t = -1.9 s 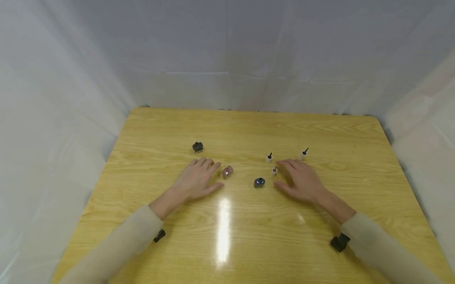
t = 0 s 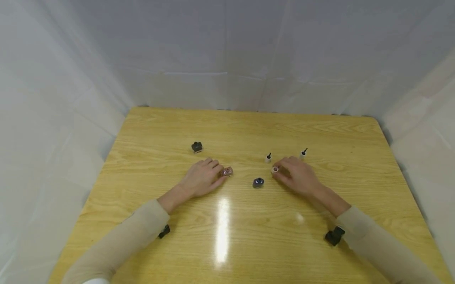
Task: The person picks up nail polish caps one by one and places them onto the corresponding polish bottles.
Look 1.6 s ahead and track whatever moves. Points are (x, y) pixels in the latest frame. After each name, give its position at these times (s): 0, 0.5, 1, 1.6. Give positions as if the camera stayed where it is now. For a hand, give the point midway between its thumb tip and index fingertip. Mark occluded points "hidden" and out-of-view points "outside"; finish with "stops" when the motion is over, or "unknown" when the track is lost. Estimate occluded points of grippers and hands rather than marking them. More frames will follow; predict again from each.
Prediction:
white cap with pink brush: (275, 170) (271, 167) (264, 167) (252, 166)
right hand: (266, 171) (262, 167) (256, 168) (246, 168)

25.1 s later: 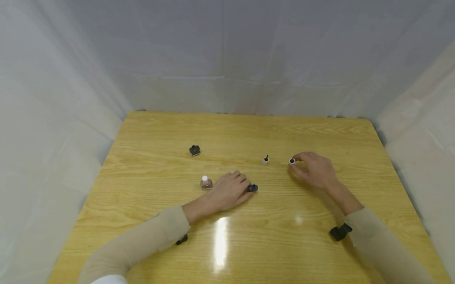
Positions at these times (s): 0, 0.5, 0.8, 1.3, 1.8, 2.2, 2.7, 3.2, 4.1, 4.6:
white cap with dark brush: (292, 161) (288, 165) (285, 167) (282, 170) (282, 173) (278, 175) (275, 178) (273, 181) (271, 183) (269, 184)
right hand: (284, 163) (281, 165) (278, 167) (274, 171) (272, 173) (268, 176) (266, 178) (263, 181) (261, 184) (261, 185)

